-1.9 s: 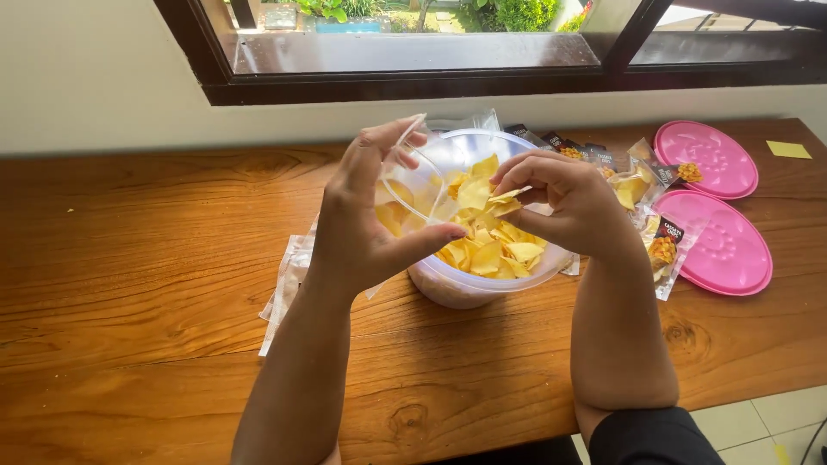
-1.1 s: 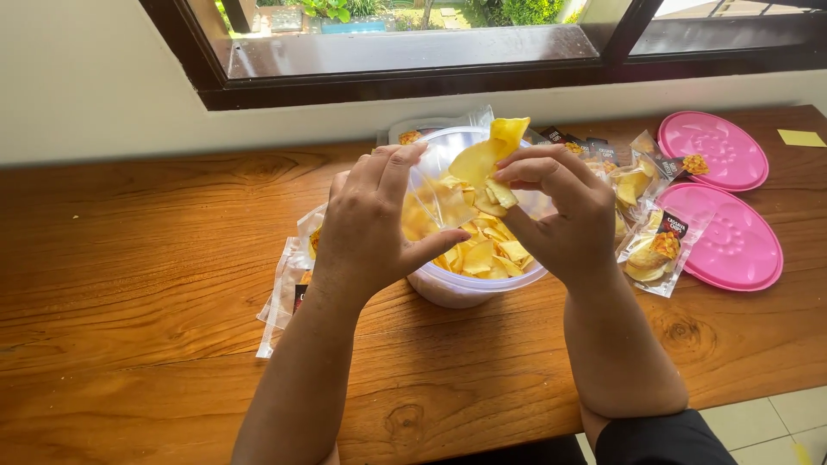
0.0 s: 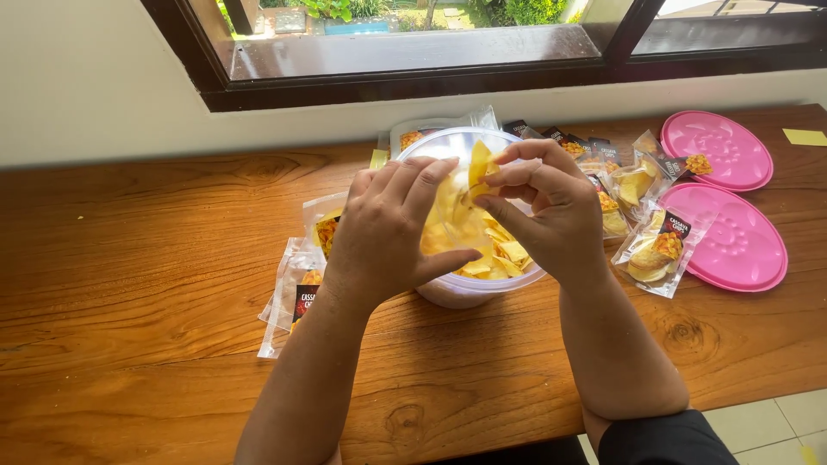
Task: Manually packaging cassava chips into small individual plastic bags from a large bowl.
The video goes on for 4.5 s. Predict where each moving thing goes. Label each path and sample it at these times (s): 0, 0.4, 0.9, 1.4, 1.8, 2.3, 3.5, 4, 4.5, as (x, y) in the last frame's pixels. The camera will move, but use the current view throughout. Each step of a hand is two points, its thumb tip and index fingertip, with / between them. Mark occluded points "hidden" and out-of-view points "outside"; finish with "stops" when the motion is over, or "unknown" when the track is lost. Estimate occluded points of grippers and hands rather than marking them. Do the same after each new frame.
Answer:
clear zip bag with cassava chips label: (429, 220) (427, 215) (432, 216) (430, 215) (438, 214) (439, 216) (412, 239) (433, 232) (408, 265)
handful of yellow cassava chips: (476, 178) (474, 189) (471, 188) (467, 196) (480, 186) (456, 199) hidden hidden hidden
left hand: (482, 252)/(449, 163) (482, 247)/(443, 154) (490, 245)/(445, 157) (489, 244)/(447, 154) (492, 249)/(454, 157) (490, 251)/(452, 159) (454, 298)/(455, 173) (498, 291)/(457, 153) (430, 224)/(400, 233)
right hand: (476, 203)/(489, 183) (489, 203)/(493, 206) (485, 192)/(480, 194) (500, 196)/(517, 197) (504, 188)/(534, 171) (513, 205)/(485, 200) (507, 290)/(464, 227) (470, 242)/(443, 235) (486, 233)/(456, 222)

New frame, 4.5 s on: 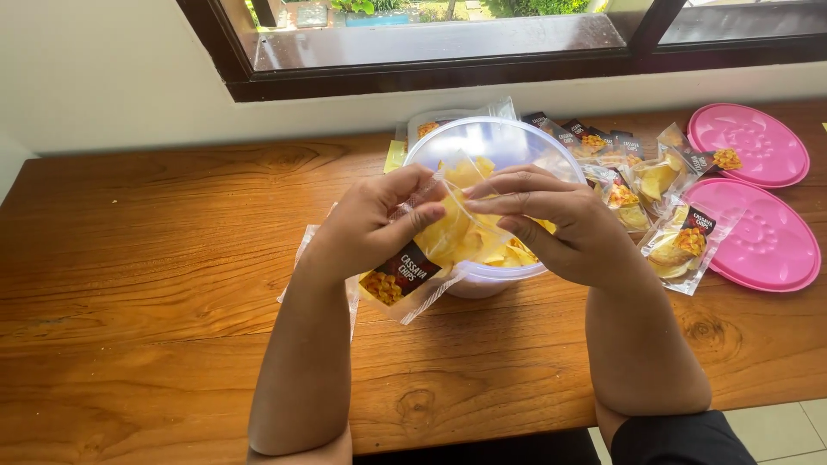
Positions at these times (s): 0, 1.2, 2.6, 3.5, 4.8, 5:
clear zip bag with cassava chips label: (420, 248) (428, 247) (471, 267) (462, 265) (635, 142) (610, 166)
clear zip bag with cassava chips label: (302, 258) (302, 258) (302, 258) (302, 258) (302, 258) (336, 271)
left hand: (443, 208)/(413, 217) (440, 184)/(447, 193) (466, 223)/(484, 224) (467, 215)/(480, 218) (392, 232)/(348, 178) (391, 254)/(356, 219)
right hand: (498, 217)/(469, 206) (476, 282)/(467, 245) (495, 221)/(510, 232) (500, 216)/(503, 242) (624, 175)/(674, 125) (622, 176)/(663, 133)

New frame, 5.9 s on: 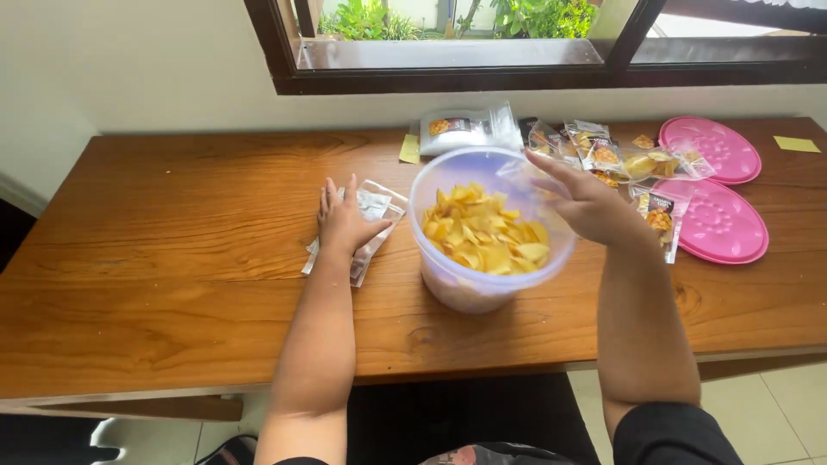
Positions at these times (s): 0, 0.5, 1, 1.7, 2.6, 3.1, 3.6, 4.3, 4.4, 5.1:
clear zip bag with cassava chips label: (368, 226) (397, 289) (487, 434) (466, 314) (451, 318) (453, 320) (450, 316) (437, 314) (434, 315) (408, 312)
large translucent plastic bowl of chips: (488, 227) (536, 259) (539, 250) stops
left hand: (393, 225)/(350, 176) (417, 256)/(379, 244) (487, 409)/(457, 377) (430, 313)/(418, 328) (432, 313)/(416, 331) (428, 313)/(413, 331) (432, 315)/(416, 330) (415, 314)/(411, 325) (407, 311)/(406, 324) (407, 312)/(405, 330)
right hand: (554, 211)/(524, 159) (626, 221)/(622, 183) (475, 369)/(460, 347) (427, 320)/(416, 306) (423, 333)/(418, 318) (429, 327)/(421, 320) (429, 322)/(420, 313) (419, 318)/(412, 312) (416, 315)/(406, 310) (422, 301)/(421, 298)

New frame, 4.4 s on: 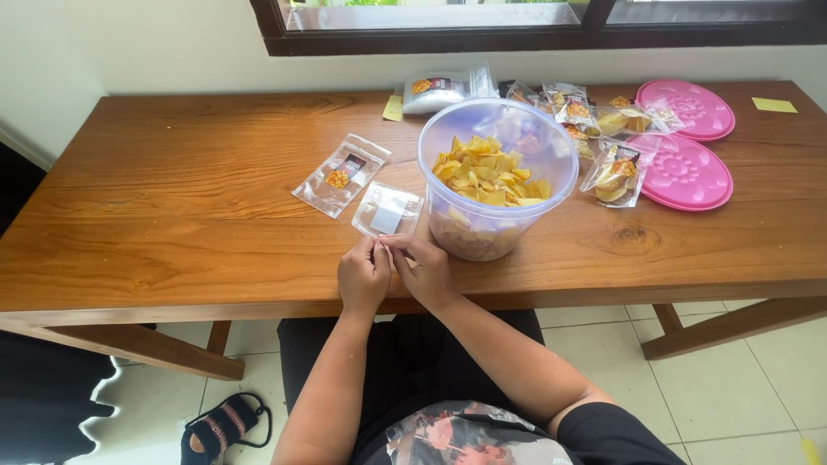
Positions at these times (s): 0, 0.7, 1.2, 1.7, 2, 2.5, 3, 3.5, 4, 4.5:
clear zip bag with cassava chips label: (386, 217) (369, 219) (363, 225) (362, 201) (366, 206) (381, 221) (369, 259) (360, 253) (361, 250) (366, 247)
left hand: (382, 246)/(382, 259) (382, 249)/(382, 267) (381, 252)/(382, 271) (369, 247)/(373, 267) (386, 250)/(384, 271) (396, 255)/(390, 272) (395, 292)/(372, 231) (400, 282)/(407, 226) (368, 261)/(380, 222) (357, 269)/(365, 212)
right hand: (387, 245)/(377, 238) (396, 238)/(395, 235) (394, 245)/(383, 252) (384, 248)/(366, 242) (393, 245)/(388, 247) (393, 249)/(389, 236) (382, 285)/(382, 254) (394, 258)/(393, 251) (384, 270)/(379, 245) (383, 269)/(382, 230)

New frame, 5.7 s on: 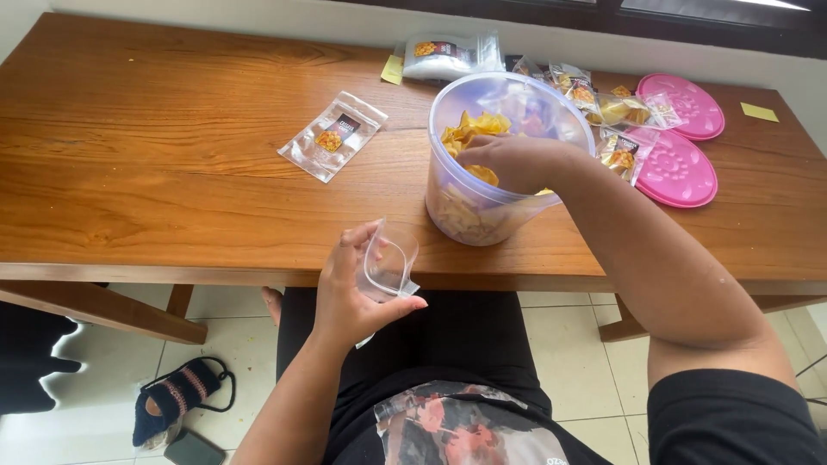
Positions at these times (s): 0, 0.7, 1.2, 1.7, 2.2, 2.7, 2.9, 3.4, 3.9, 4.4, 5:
clear zip bag with cassava chips label: (386, 271) (401, 279) (413, 281) (411, 281) (417, 285) (425, 290) (428, 294) (421, 272) (422, 246) (401, 250) (408, 263)
handful of yellow cassava chips: hidden hidden hidden hidden hidden hidden (503, 193) (497, 150) (446, 220) hidden hidden
left hand: (428, 304)/(378, 226) (437, 315)/(392, 236) (449, 320)/(407, 239) (444, 321)/(405, 242) (449, 325)/(413, 246) (457, 333)/(424, 253) (461, 336)/(429, 254) (462, 316)/(413, 230) (468, 275)/(406, 204) (451, 274)/(381, 206) (451, 299)/(398, 224)
right hand: (492, 200)/(459, 165) (443, 168)/(441, 163) (456, 182)/(436, 161) (450, 185)/(445, 172) (503, 186)/(486, 162) (507, 217)/(488, 180) (511, 214)/(495, 191) (511, 155)/(501, 137) (463, 223)/(465, 198) (459, 194)/(472, 190) (526, 225)/(498, 188)

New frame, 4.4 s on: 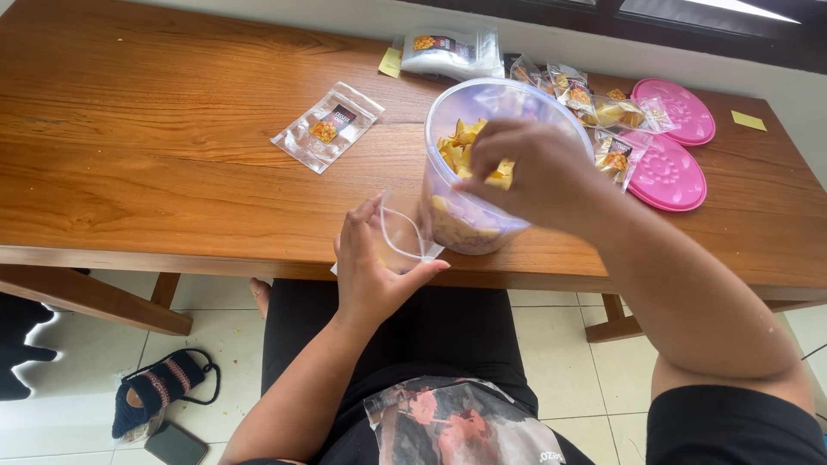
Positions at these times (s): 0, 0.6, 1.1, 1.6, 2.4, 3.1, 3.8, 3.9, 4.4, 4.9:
clear zip bag with cassava chips label: (398, 243) (404, 256) (408, 258) (410, 259) (411, 252) (436, 190) (453, 154) (453, 153) (452, 150) (393, 118)
handful of yellow cassava chips: hidden hidden (509, 192) (504, 161) (498, 151) (495, 160) (511, 113) (512, 108) (488, 130) (405, 77)
left hand: (448, 268)/(380, 197) (447, 293)/(396, 217) (447, 295)/(400, 218) (446, 298)/(403, 221) (452, 287)/(403, 213) (497, 229)/(452, 137) (508, 182)/(457, 97) (508, 181)/(455, 96) (505, 181)/(457, 99) (417, 124)/(413, 70)
right hand: (459, 188)/(473, 184) (522, 222)/(496, 185) (524, 222)/(504, 183) (513, 172)/(506, 156) (524, 143)/(510, 131) (512, 142)/(506, 145) (517, 117)/(526, 101) (519, 113)/(530, 94) (495, 130)/(490, 129) (481, 181)/(466, 145)

